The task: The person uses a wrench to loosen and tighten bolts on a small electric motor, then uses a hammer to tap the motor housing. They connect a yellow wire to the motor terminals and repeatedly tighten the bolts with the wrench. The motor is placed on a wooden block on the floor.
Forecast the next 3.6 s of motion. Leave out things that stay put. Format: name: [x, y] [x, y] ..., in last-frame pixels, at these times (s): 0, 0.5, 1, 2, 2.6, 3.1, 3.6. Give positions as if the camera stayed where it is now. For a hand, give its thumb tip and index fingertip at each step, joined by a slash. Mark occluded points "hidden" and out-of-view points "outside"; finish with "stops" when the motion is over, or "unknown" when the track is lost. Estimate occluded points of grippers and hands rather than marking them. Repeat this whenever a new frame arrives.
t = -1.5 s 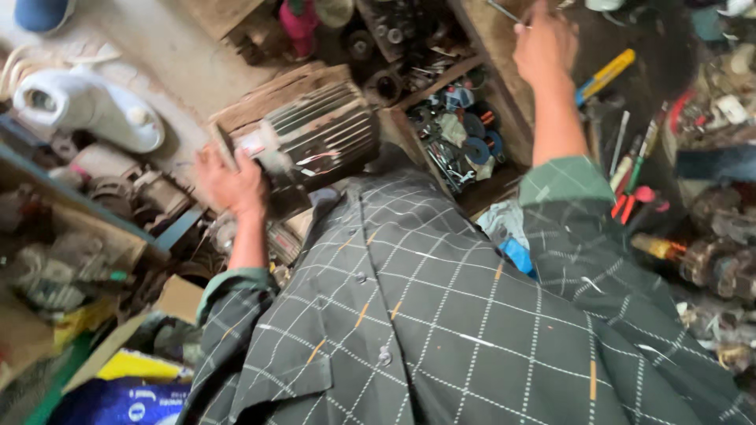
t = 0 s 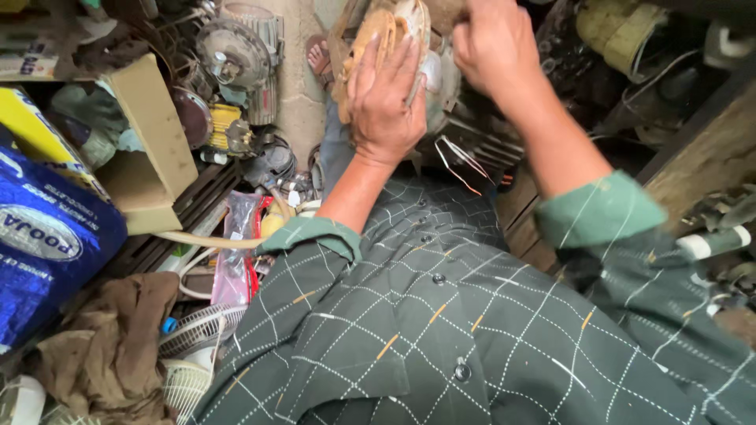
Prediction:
small steel wrench: hidden [464, 35] [455, 38] [439, 43] [432, 25] [432, 36] [440, 40]
left hand: [420, 81]/[417, 41] [426, 83]/[421, 42] [424, 82]/[422, 43] [414, 93]/[409, 57] stops
right hand: [473, 19]/[477, 14] [482, 29]/[471, 16] [464, 40]/[468, 34] [396, 12]/[414, 10] [411, 10]/[417, 14] [431, 35]/[437, 30] [457, 33]/[461, 27]

